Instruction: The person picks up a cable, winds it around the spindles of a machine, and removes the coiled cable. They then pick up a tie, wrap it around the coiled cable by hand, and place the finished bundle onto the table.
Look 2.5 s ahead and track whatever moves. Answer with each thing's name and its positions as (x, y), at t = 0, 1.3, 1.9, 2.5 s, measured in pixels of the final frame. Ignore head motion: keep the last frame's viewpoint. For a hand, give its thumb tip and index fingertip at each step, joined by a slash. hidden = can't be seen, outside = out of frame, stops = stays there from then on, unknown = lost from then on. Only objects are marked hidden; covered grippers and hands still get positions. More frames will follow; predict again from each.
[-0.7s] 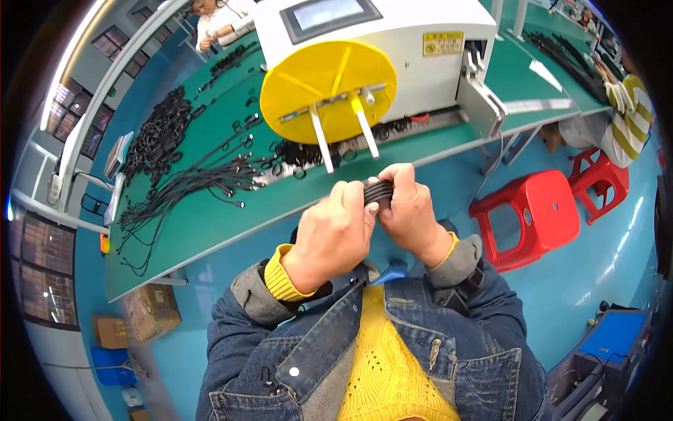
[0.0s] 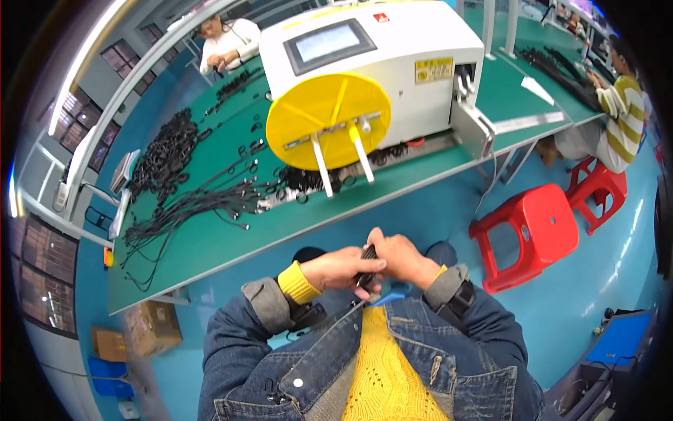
left hand: (381, 263)/(384, 270) (381, 277)/(370, 284) (373, 277)/(368, 281) (372, 274)/(366, 274)
right hand: (370, 257)/(376, 243) (378, 263)/(385, 249) (365, 259)/(365, 254) (365, 263)/(367, 257)

